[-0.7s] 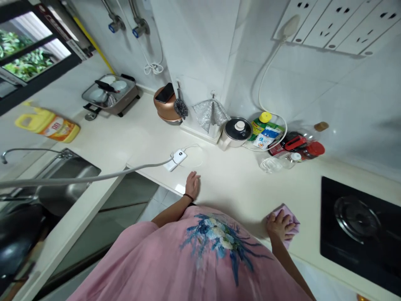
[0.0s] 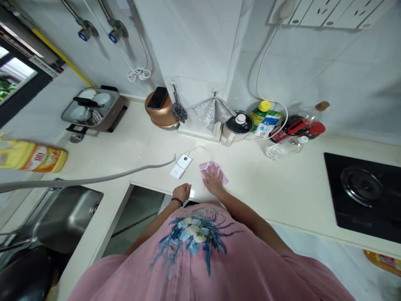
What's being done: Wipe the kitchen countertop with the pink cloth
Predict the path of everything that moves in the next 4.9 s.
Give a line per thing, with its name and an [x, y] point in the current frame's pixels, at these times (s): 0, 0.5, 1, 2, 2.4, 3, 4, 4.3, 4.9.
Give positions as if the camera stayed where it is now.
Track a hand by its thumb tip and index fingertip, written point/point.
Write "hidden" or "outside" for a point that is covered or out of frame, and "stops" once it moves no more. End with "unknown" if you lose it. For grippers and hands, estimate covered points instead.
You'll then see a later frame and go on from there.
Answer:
pink cloth: [213, 173] [263, 195] [257, 184] [281, 206] [291, 195] [235, 180] [234, 162] [224, 180] [209, 150]
left hand: [190, 186]/[189, 191] [190, 184]/[189, 189] [189, 184]/[188, 188] [189, 185]/[188, 188] [189, 186]/[189, 190] [190, 186]/[189, 183] stops
right hand: [204, 179]/[203, 170] [253, 195]/[255, 186] [248, 181]/[254, 175] [270, 205]/[272, 195] [282, 188]/[288, 184] [228, 189]/[224, 180] [228, 168]/[227, 159] [219, 190]/[214, 180] [204, 155]/[202, 146]

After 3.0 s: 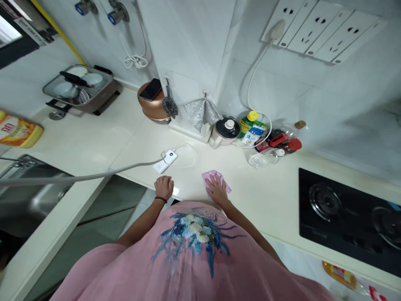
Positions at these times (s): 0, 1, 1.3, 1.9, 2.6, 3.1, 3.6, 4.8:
pink cloth: [216, 181] [217, 165] [205, 180] [195, 149] [221, 186] [232, 185] [211, 195] [215, 185]
right hand: [208, 190]/[206, 180] [212, 170]/[212, 161] [199, 190]/[196, 179] [191, 153]/[191, 145] [216, 189]/[216, 180] [226, 183]/[231, 176] [200, 205]/[199, 194] [204, 193]/[201, 183]

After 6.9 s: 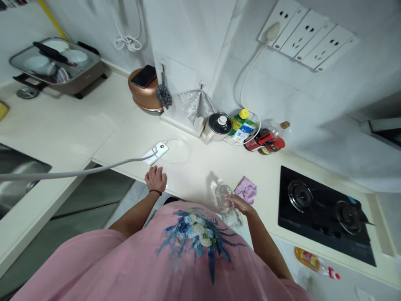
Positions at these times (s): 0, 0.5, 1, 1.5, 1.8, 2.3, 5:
pink cloth: [246, 190] [246, 190] [246, 190] [211, 178] [201, 180] [229, 196] [182, 184]
clear plastic bottle with white cap: [227, 203] [269, 181] [277, 177] stops
left hand: [163, 175]/[162, 168] [163, 174]/[161, 168] [163, 174]/[161, 168] [163, 175]/[161, 168] [163, 175]/[162, 168] [164, 175]/[162, 168] [184, 195]/[187, 182]
right hand: [227, 198]/[225, 200] [266, 184]/[275, 179] unknown

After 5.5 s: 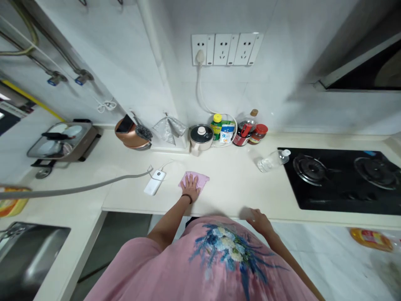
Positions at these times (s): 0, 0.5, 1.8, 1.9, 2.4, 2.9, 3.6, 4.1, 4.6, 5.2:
pink cloth: [194, 182] [203, 170] [236, 203] [225, 189] [226, 158] [237, 198] [195, 196] [229, 198] [186, 180] [198, 184]
left hand: [199, 189]/[196, 178] [207, 178]/[206, 167] [237, 216]/[243, 204] [226, 200]/[229, 189] [231, 165]/[230, 156] [236, 210]/[242, 198] [201, 204]/[198, 191] [229, 209]/[234, 197] [191, 186]/[188, 178] [202, 191]/[201, 181]

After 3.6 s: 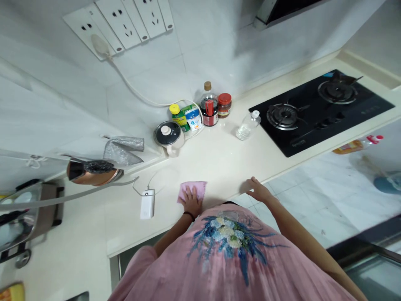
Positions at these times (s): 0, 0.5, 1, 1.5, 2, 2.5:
pink cloth: [192, 194] [224, 180] [176, 185] [189, 182] [185, 191] [185, 192]
clear plastic bottle with white cap: [248, 125] [248, 125] [248, 125] [248, 125] [249, 124] [246, 157]
left hand: [201, 199]/[194, 188] [227, 190]/[228, 176] [184, 188]/[178, 181] [196, 187]/[192, 177] [192, 193]/[185, 186] [194, 191]/[185, 185]

